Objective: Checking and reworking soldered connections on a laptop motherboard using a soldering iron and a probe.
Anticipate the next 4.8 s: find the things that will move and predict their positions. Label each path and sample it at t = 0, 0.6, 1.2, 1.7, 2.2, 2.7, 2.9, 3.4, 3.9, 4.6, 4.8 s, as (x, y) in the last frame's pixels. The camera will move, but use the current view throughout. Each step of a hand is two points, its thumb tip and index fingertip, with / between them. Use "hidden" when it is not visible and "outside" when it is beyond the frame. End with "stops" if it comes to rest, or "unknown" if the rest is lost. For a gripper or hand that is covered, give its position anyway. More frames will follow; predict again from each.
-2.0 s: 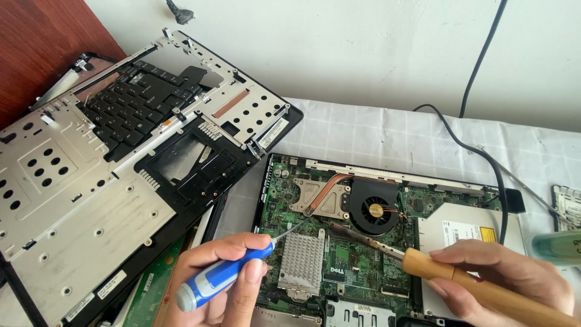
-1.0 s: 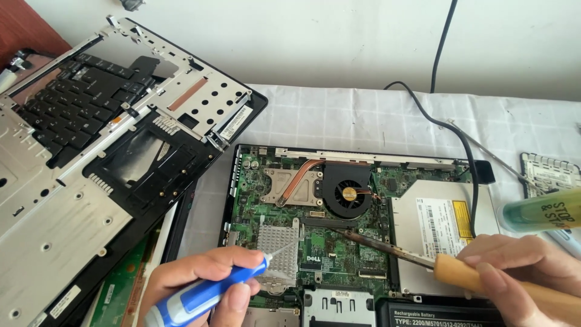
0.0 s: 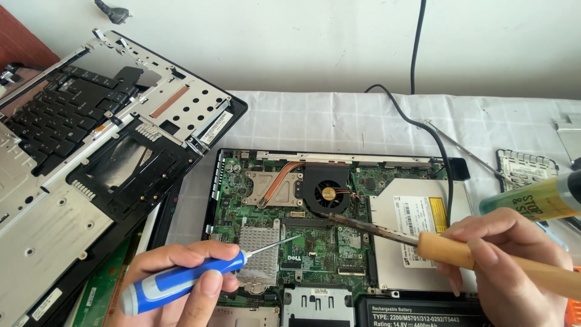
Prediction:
blue and gray screwdriver probe: (192, 277) (200, 265) (199, 264) (205, 261) (202, 261) stops
wooden-handled soldering iron: (447, 252) (438, 264) (440, 263) (439, 262) (439, 257) (440, 258) (439, 258) (440, 257) (439, 255) (439, 253) (445, 255)
left hand: (213, 279)/(202, 261) (214, 265)/(204, 254) (214, 263)/(206, 253) (220, 260)/(211, 252) (215, 257)/(207, 250) stops
right hand: (477, 240)/(461, 243) (461, 241)/(447, 253) (467, 241)/(457, 259) (464, 242)/(462, 266) (463, 237)/(471, 263) (466, 239)/(459, 256) (464, 239)/(460, 259) (466, 236)/(461, 255) (467, 235)/(459, 254) (465, 234)/(457, 254) (474, 235)/(469, 252)

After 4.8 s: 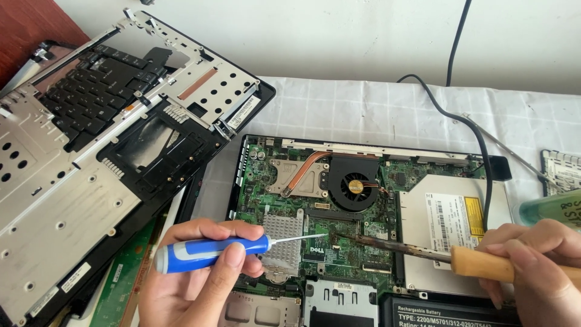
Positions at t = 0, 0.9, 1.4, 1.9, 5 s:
wooden-handled soldering iron: (478, 265) (476, 267) (476, 263) (476, 266) (459, 310)
right hand: (513, 246)/(506, 264) (508, 248)/(499, 266) (512, 246)/(503, 260) (513, 246)/(505, 263) (479, 301)/(478, 311)

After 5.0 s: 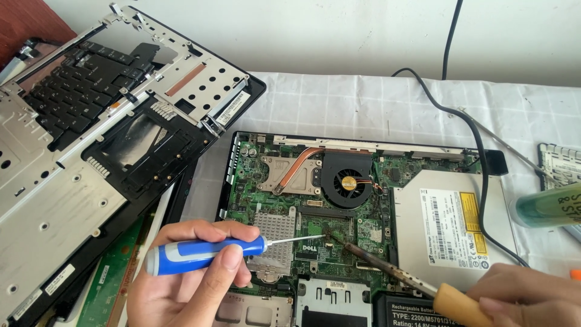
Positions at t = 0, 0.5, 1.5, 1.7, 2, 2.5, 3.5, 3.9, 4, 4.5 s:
wooden-handled soldering iron: (456, 308) (471, 277) stops
right hand: (476, 298)/(475, 308) (508, 257)/(509, 284) (515, 255)/(506, 263) (516, 253)/(507, 273) (512, 251)/(506, 282) (512, 258)/(504, 278) (516, 251)/(499, 268) (517, 255)/(507, 264) (518, 253)/(508, 263) (506, 260)/(500, 285)

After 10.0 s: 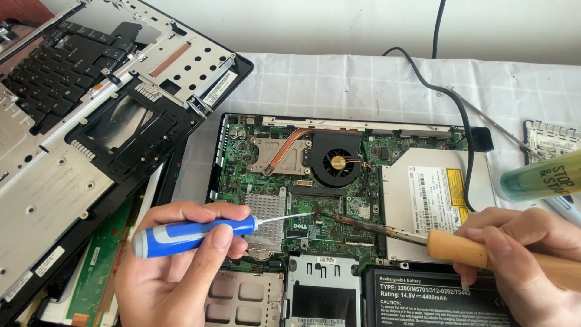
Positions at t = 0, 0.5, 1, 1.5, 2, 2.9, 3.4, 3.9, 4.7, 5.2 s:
wooden-handled soldering iron: (455, 249) (455, 250) (457, 251) (457, 251) (457, 250) (458, 249) (459, 248) (459, 251) (461, 246) (487, 232)
right hand: (491, 233)/(482, 254) (490, 234)/(482, 254) (494, 236)/(487, 255) (493, 237)/(485, 249) (493, 236)/(485, 247) (493, 233)/(487, 246) (497, 234)/(488, 245) (498, 236)/(493, 246) (494, 229)/(487, 242) (528, 230)/(510, 253)

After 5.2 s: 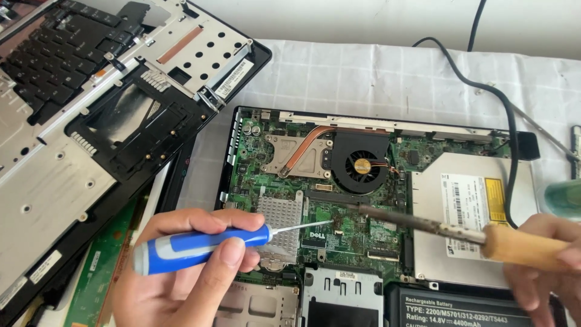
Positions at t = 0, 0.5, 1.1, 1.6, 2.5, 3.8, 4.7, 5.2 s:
blue and gray screwdriver probe: (213, 245) (201, 244) (173, 239) (190, 250) (201, 256) (207, 255) stops
wooden-handled soldering iron: (509, 247) (515, 242) (437, 245) (468, 296) (475, 295) (469, 306) (470, 297) (470, 298)
left hand: (233, 248)/(223, 236) (223, 241)/(208, 233) (188, 227)/(174, 223) (208, 239)/(192, 236) (221, 250)/(207, 239) (230, 250)/(215, 240) stops
right hand: (558, 250)/(533, 271) (546, 257)/(535, 271) (482, 233)/(454, 241) (529, 302)/(485, 291) (535, 296)/(490, 284) outside/(477, 292) (523, 295)/(485, 284) (526, 304)/(484, 282)

